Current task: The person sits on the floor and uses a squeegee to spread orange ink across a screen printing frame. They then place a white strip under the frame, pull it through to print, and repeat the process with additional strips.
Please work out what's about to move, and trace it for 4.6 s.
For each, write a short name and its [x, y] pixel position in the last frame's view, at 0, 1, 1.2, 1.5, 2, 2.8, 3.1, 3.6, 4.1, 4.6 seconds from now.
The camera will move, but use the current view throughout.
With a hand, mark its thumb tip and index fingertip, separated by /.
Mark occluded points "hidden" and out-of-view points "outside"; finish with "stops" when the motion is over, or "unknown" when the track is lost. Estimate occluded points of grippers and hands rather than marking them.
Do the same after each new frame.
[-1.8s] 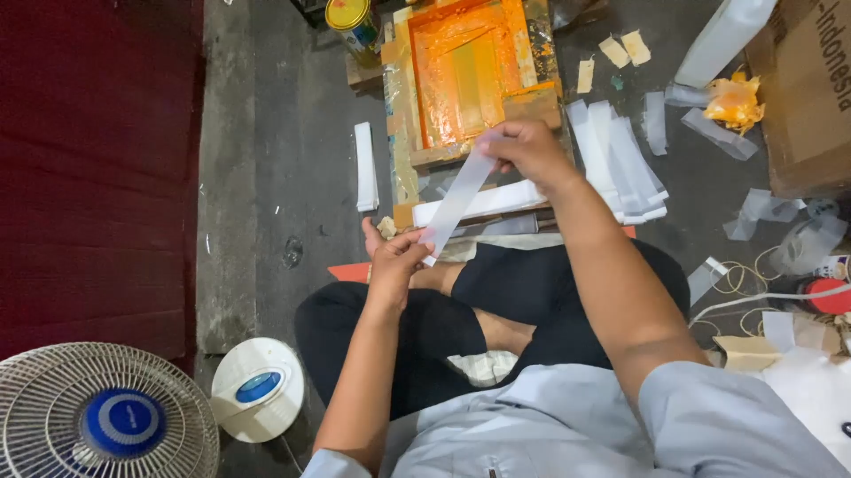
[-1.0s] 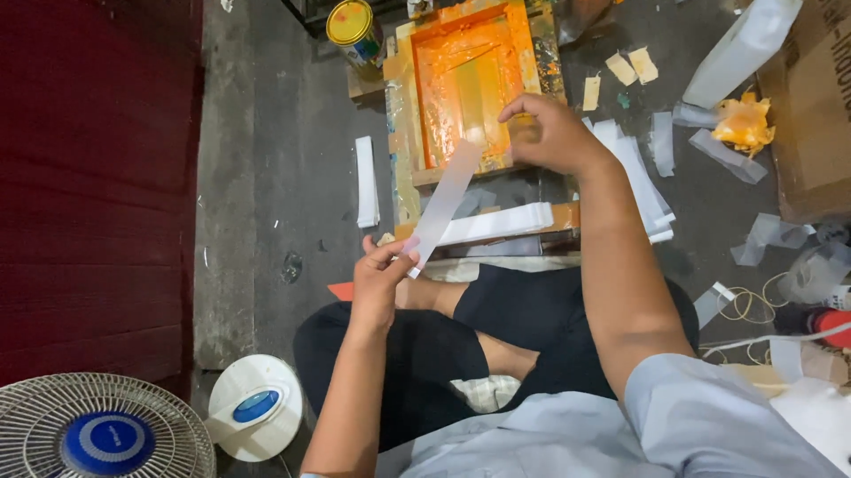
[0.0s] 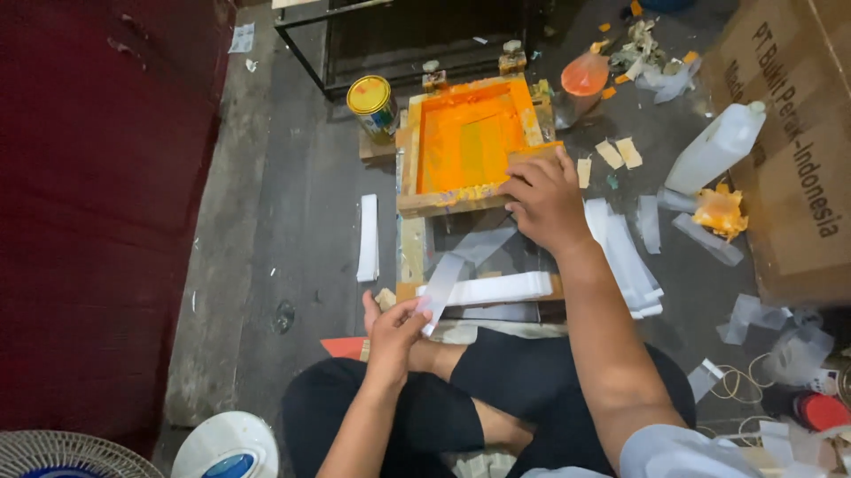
translucent white strip: [440, 289] [477, 207] [478, 205] [479, 245] stops
wooden screen printing frame with orange ink: [471, 141] [468, 125] [468, 124] [470, 127] [472, 153] [474, 165] stops
wooden squeegee: [535, 158] [540, 123] [540, 124] [539, 130] [533, 180] [532, 212] [519, 183] [476, 163] [486, 210] [477, 159]
left hand: [431, 306]/[423, 290] [483, 241]/[469, 224] [482, 237]/[471, 221] [488, 260]/[463, 231] [420, 250]/[397, 219] [423, 246]/[416, 226] stops
right hand: [507, 203]/[502, 193] [512, 155]/[499, 149] [512, 157]/[500, 149] [514, 166]/[503, 153] [510, 226]/[507, 168] [517, 236]/[509, 208] [504, 189]/[502, 189] [467, 175]/[452, 154] [476, 220]/[473, 207] [466, 171]/[462, 156]

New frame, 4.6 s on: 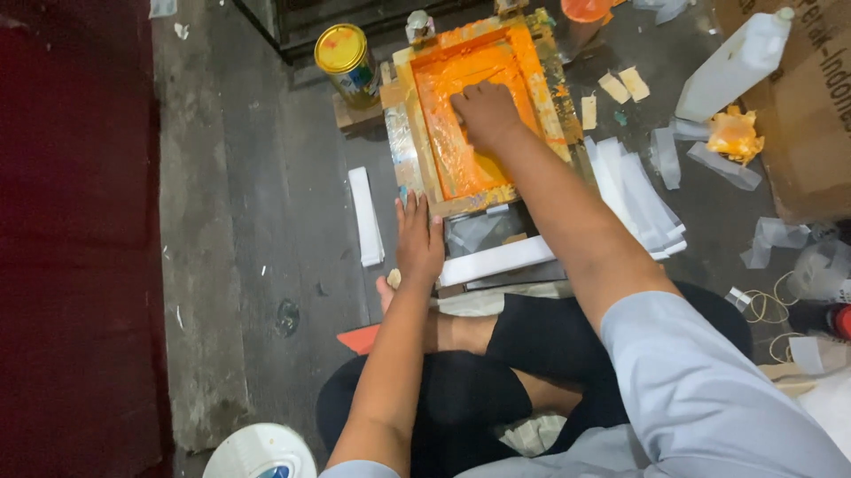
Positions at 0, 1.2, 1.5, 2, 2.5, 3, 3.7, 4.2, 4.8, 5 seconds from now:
wooden squeegee: [479, 112] [483, 113] [492, 159] [482, 105] [494, 144] [485, 114] [500, 176] [480, 112] [491, 153] [478, 103]
right hand: [467, 127]/[461, 110] [471, 131]/[462, 113] [486, 170]/[483, 168] [475, 112]/[468, 116] [483, 160]/[476, 146] [471, 121]/[466, 123] [502, 190]/[493, 182] [479, 127]/[460, 114] [480, 161]/[467, 161] [483, 122]/[465, 119]

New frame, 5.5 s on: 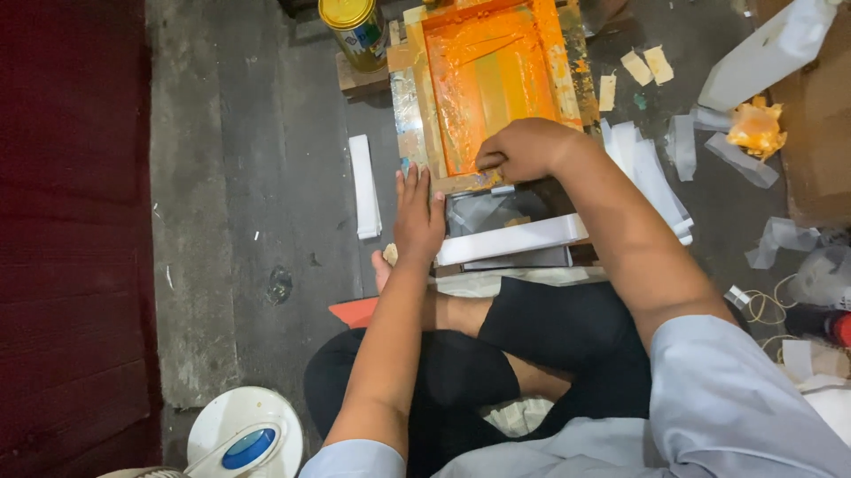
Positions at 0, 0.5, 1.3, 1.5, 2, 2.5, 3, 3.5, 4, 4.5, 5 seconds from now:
wooden squeegee: [505, 165] [492, 91] [497, 91] [495, 91] [507, 136] [508, 144] [571, 152] [578, 137] [571, 127] [575, 124] [576, 120]
right hand: [507, 170]/[485, 160] [490, 106]/[471, 84] [489, 100]/[472, 90] [487, 106]/[482, 93] [510, 152]/[493, 147] [498, 154]/[480, 139] [573, 168]/[541, 149] [573, 160]/[548, 132] [565, 181]/[536, 138] [554, 178]/[538, 142] [548, 173]/[538, 143]

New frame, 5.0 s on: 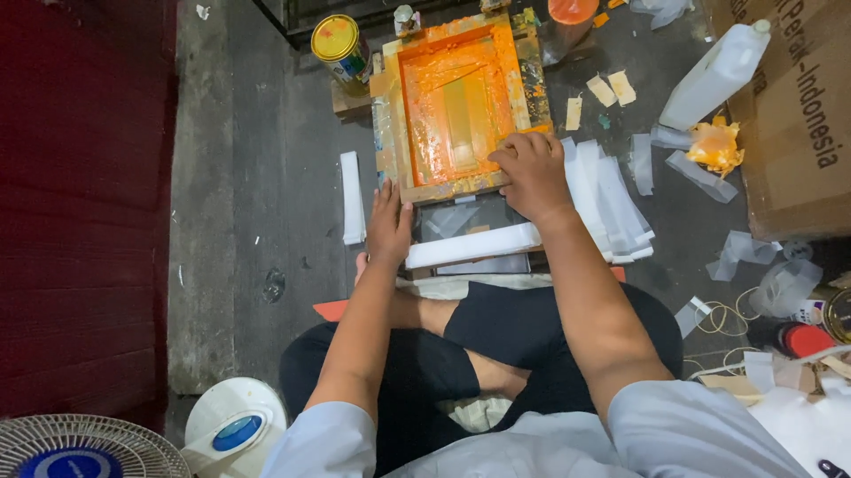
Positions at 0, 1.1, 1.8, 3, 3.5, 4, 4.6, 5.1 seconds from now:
translucent white strip: [464, 199] [463, 175] [453, 181] [441, 229] [429, 206] [428, 187] [440, 200] [422, 213]
wooden screen printing frame with orange ink: [456, 112] [449, 92] [455, 90] [459, 116] stops
wooden squeegee: [527, 141] [523, 101] [534, 106] [531, 156] [539, 173] stops
left hand: [408, 203]/[397, 181] [461, 214]/[466, 192] [453, 215]/[458, 200] [384, 254]/[392, 239] [370, 249]/[365, 234] [394, 254]/[387, 238] [398, 258]/[390, 240] [373, 262]/[366, 241]
right hand: [506, 188]/[494, 161] [501, 136]/[490, 129] [503, 148]/[490, 124] [500, 188]/[480, 159] [481, 192]/[467, 152] [409, 241]/[414, 235] [418, 224]/[420, 217] [449, 188]/[453, 189]

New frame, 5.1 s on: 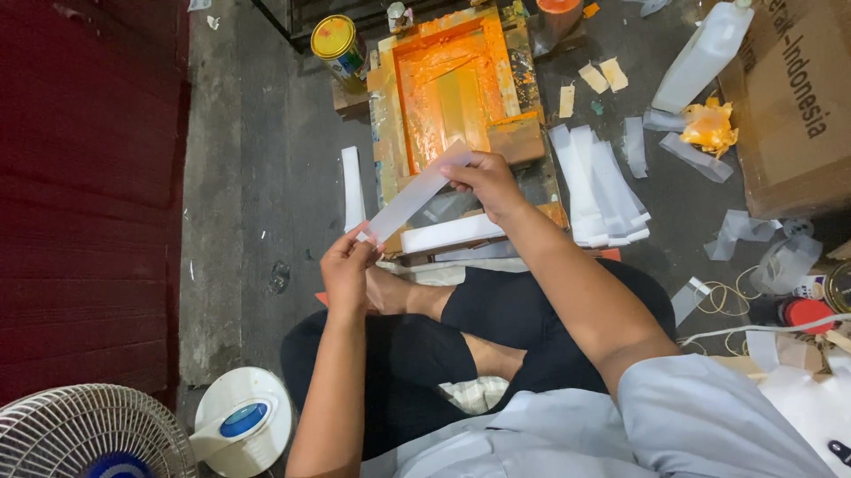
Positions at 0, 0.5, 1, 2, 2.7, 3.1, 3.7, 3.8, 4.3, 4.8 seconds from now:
translucent white strip: [416, 194] [410, 196] [417, 198] [424, 200] [428, 196] [444, 197] [447, 202] [447, 202] [444, 201] [429, 208]
left hand: [371, 243]/[365, 224] [363, 243]/[358, 223] [364, 241]/[360, 229] [368, 242]/[367, 236] [381, 239]/[370, 222] [394, 240]/[380, 219] [403, 243]/[390, 222] [400, 244]/[387, 223] [390, 246]/[378, 225] [377, 247]/[364, 226]
right hand: [441, 168]/[446, 170] [448, 160]/[448, 159] [469, 163]/[460, 162] [478, 164]/[474, 155] [461, 176]/[446, 161] [426, 220]/[410, 205] [404, 228]/[391, 214] [405, 225]/[391, 211] [416, 210]/[406, 200] [421, 203]/[411, 195]

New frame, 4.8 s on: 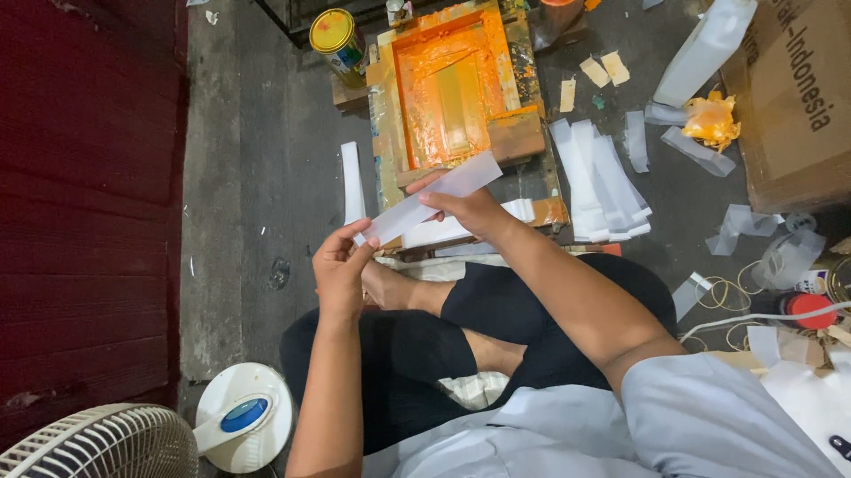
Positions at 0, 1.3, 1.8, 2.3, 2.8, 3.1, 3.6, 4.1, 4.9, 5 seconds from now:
translucent white strip: [428, 200] [398, 207] [396, 206] [394, 210] [389, 221] [385, 215] [357, 183] [344, 171] [354, 177] [354, 177]
left hand: [377, 241]/[363, 219] [353, 243]/[339, 224] [351, 242]/[338, 222] [348, 246]/[336, 227] [344, 248]/[338, 231] [345, 239]/[343, 223] [344, 221]/[342, 215] [348, 216]/[351, 210] [347, 217]/[356, 207] [349, 218]/[357, 207]
right hand: [420, 195]/[410, 188] [438, 170]/[429, 166] [438, 169]/[429, 163] [439, 168]/[427, 165] [431, 183]/[420, 175] [428, 182]/[420, 171] [359, 141]/[359, 138] [343, 127]/[334, 127] [354, 142]/[349, 135] [354, 145]/[347, 134]

